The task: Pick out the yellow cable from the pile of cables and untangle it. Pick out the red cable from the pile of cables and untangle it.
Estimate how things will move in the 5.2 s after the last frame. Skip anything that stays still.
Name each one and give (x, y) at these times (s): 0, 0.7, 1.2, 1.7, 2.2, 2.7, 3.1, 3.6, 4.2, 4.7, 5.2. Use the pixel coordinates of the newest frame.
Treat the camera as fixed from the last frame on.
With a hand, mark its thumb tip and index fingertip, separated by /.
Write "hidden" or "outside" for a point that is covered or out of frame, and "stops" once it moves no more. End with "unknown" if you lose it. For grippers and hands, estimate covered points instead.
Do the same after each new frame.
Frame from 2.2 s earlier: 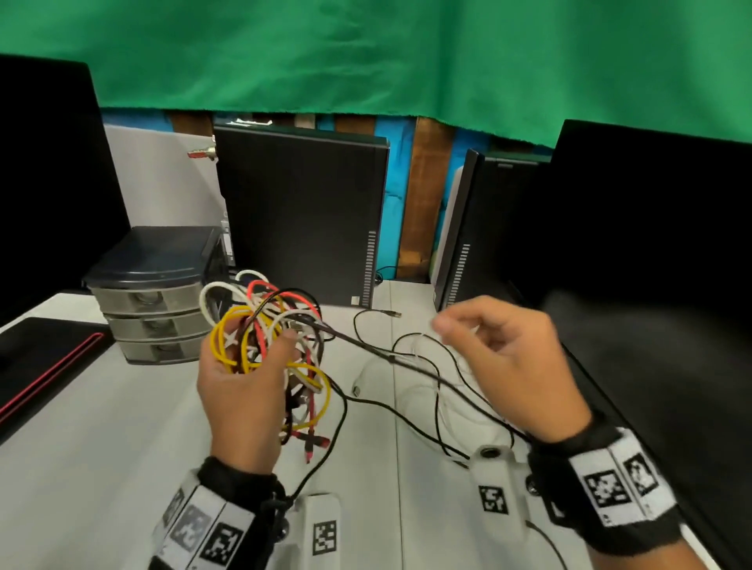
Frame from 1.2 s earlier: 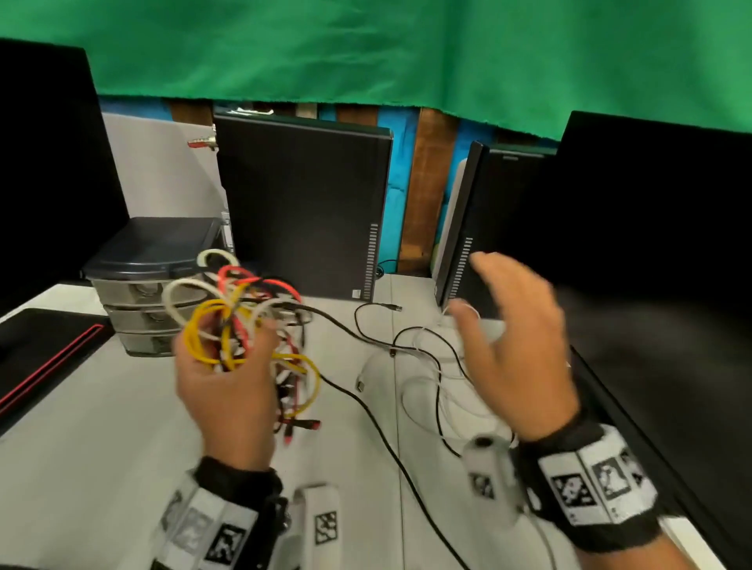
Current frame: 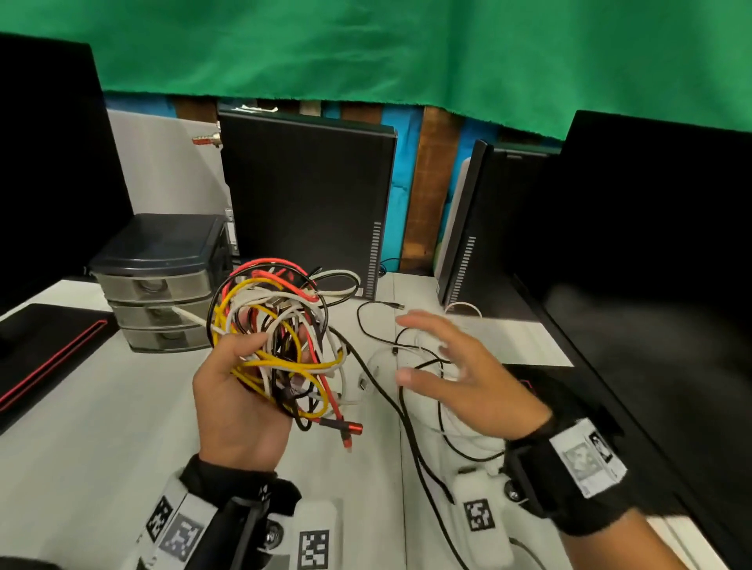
tangled bundle of colored cables: (280, 335) (336, 359) (356, 358) (345, 348) (368, 333) (341, 336) (371, 306) (358, 300) (257, 333) (258, 314) (333, 313)
long black cable: (405, 423) (400, 417) (405, 428) (392, 429) (397, 446) (428, 400) (421, 436) (498, 383) (488, 267) (503, 299) (422, 326)
left hand: (266, 338)/(279, 307) (322, 321)/(360, 324) (354, 382)/(374, 336) (337, 343)/(365, 335) (388, 361)/(377, 317) (343, 337)/(346, 321) (394, 325)/(382, 299) (384, 322)/(376, 296) (283, 333)/(259, 314) (282, 313)/(257, 294) (354, 325)/(340, 297)
right hand: (392, 374)/(390, 318) (412, 345)/(395, 341) (406, 352)/(387, 355) (419, 343)/(407, 345) (392, 354)/(392, 370) (435, 338)/(420, 361) (423, 326)/(403, 354) (428, 321)/(406, 363) (554, 283)/(526, 305) (530, 290)/(520, 308) (419, 330)/(415, 329)

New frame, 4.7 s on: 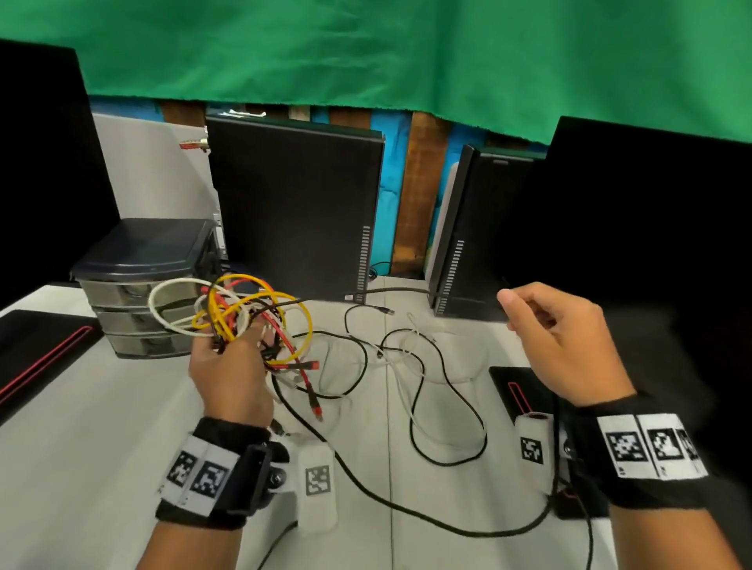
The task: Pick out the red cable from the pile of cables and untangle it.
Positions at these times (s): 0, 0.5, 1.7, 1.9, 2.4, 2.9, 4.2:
tangled bundle of colored cables: (241, 320) (315, 318) (346, 328) (323, 322) (202, 326) (195, 319) (301, 303)
long black cable: (482, 303) (398, 331) (412, 331) (433, 293) (517, 263) (481, 320) (437, 345)
left hand: (265, 318)/(240, 299) (336, 330)/(322, 301) (360, 341)/(344, 311) (334, 332)/(319, 306) (219, 328)/(193, 310) (208, 319)/(185, 300) (281, 303)/(298, 289)
right hand: (511, 294)/(502, 312) (399, 334)/(397, 333) (410, 336)/(413, 323) (473, 297)/(474, 298) (618, 252)/(609, 260) (545, 301)/(536, 307) (338, 385)/(342, 415)

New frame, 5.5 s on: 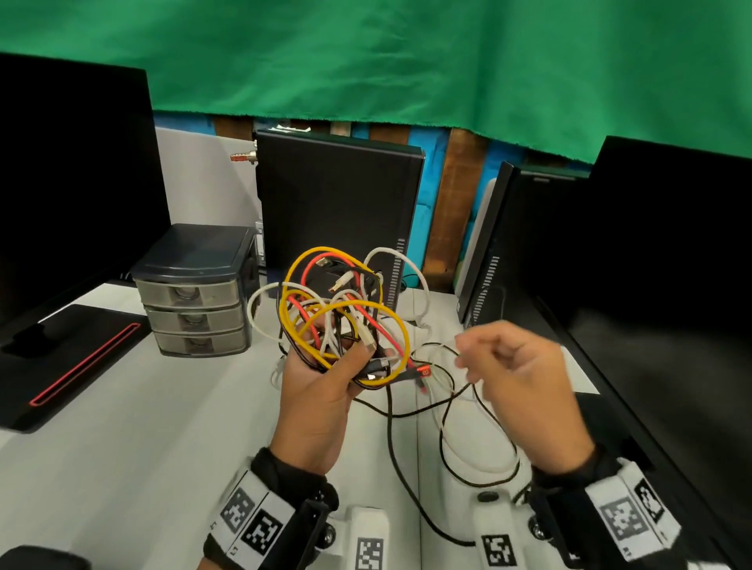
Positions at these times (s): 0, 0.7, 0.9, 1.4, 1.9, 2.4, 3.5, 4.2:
tangled bundle of colored cables: (341, 317) (423, 360) (435, 362) (432, 385) (430, 339) (421, 368) (387, 358) (366, 350)
long black cable: (429, 405) (440, 532) (443, 530) (434, 534) (441, 491) (436, 480) (456, 277) (496, 248)
left hand: (372, 349)/(349, 305) (458, 408)/(427, 361) (450, 419)/(432, 370) (450, 435)/(441, 398) (391, 393)/(431, 347) (376, 430)/(413, 391) (356, 382)/(378, 358) (352, 359)/(363, 349)
right hand: (464, 347)/(453, 351) (464, 348)/(459, 362) (487, 328)/(479, 344) (462, 338)/(463, 346) (524, 305)/(512, 302) (462, 338)/(457, 318) (426, 303)/(433, 315) (514, 218)/(503, 237)

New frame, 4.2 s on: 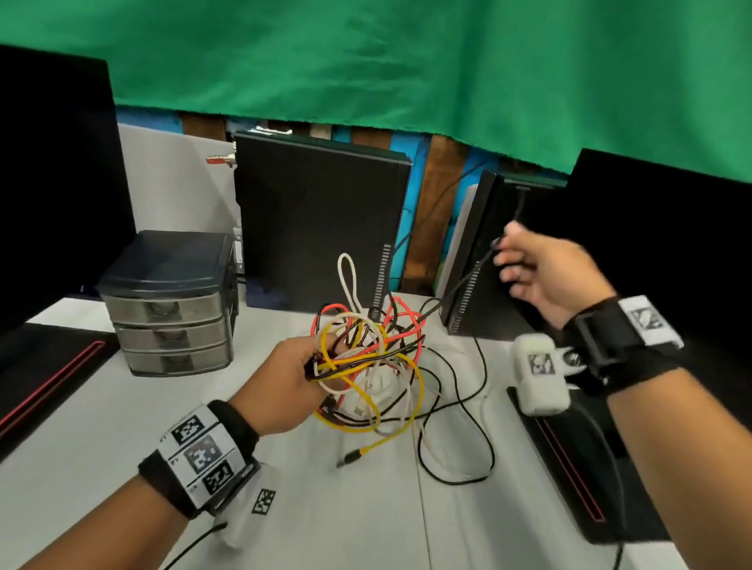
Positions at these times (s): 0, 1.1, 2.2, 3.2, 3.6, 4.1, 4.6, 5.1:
tangled bundle of colored cables: (368, 364) (348, 365) (347, 356) (344, 366) (340, 362) (325, 365) (314, 355) (316, 350)
long black cable: (488, 256) (499, 266) (459, 274) (464, 356) (450, 364) (479, 289) (504, 351) (426, 372)
left hand: (352, 373)/(367, 364) (348, 380)/(351, 345) (338, 360)/(344, 344) (347, 370)/(351, 340) (335, 375)/(342, 342) (325, 375)/(329, 344) (308, 362)/(316, 329) (306, 355)/(317, 326)
right hand: (506, 228)/(496, 246) (519, 273)/(520, 269) (477, 275)/(482, 288) (438, 309)/(427, 288) (417, 341)/(417, 343) (511, 292)/(515, 303) (395, 336)/(380, 287) (387, 335)/(366, 320)

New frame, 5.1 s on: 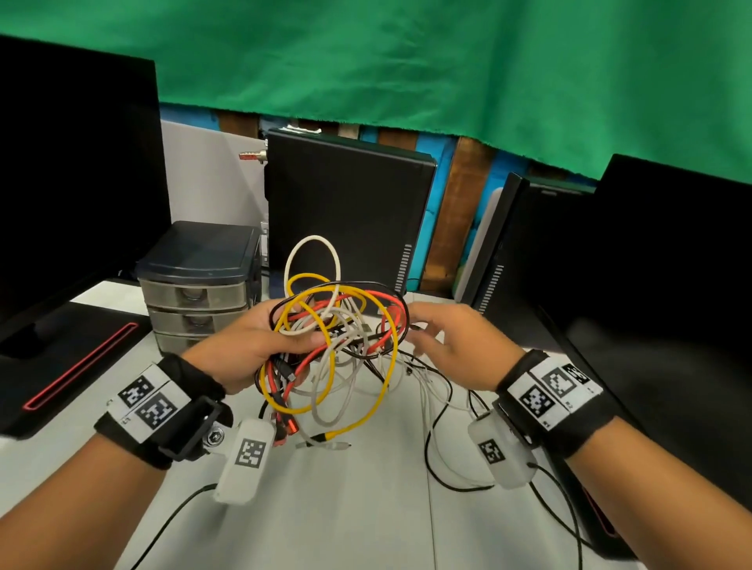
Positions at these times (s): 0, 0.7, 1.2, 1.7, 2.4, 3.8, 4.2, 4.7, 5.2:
tangled bundle of colored cables: (335, 341) (337, 336) (323, 343) (298, 320) (329, 328) (334, 379) (302, 295) (353, 321) (368, 366)
long black cable: (441, 370) (480, 292) (464, 307) (489, 302) (537, 354) (529, 349) (581, 362) stops
left hand: (325, 344)/(337, 318) (325, 361)/(337, 323) (318, 349)/(335, 321) (283, 335)/(311, 293) (313, 333)/(324, 323) (343, 348)/(341, 362) (287, 267)/(301, 286) (323, 292)/(351, 303) (357, 322)/(382, 347)
right hand: (404, 332)/(384, 316) (501, 290)/(502, 301) (466, 279)/(473, 299) (514, 326)/(526, 336) (425, 330)/(406, 342) (563, 337)/(553, 332) (525, 336)/(529, 318) (447, 364)/(447, 339) (459, 358)/(459, 348)

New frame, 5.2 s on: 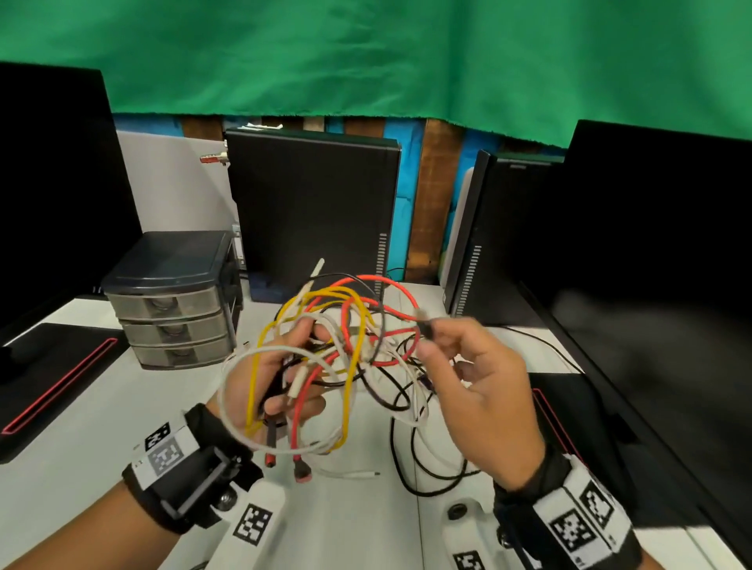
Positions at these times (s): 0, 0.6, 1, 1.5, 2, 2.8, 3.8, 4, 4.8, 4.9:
tangled bundle of colored cables: (329, 358) (325, 368) (345, 363) (355, 333) (365, 346) (281, 300) (373, 379) (373, 393) (380, 380) (380, 385)
left hand: (318, 315)/(344, 338) (313, 320)/(338, 348) (333, 327)/(355, 337) (352, 347)/(360, 316) (368, 348)/(376, 326) (264, 294)/(287, 270) (357, 349)/(359, 385) (375, 365)/(390, 361) (373, 362)/(394, 357) (378, 371)/(396, 366)
right hand: (421, 342)/(417, 332) (413, 369)/(399, 362) (450, 335)/(444, 323) (389, 389)/(383, 394) (393, 365)/(389, 383) (386, 393)/(381, 385) (441, 328)/(438, 332) (408, 363)/(403, 362) (437, 341)/(431, 336) (421, 357)/(416, 350)

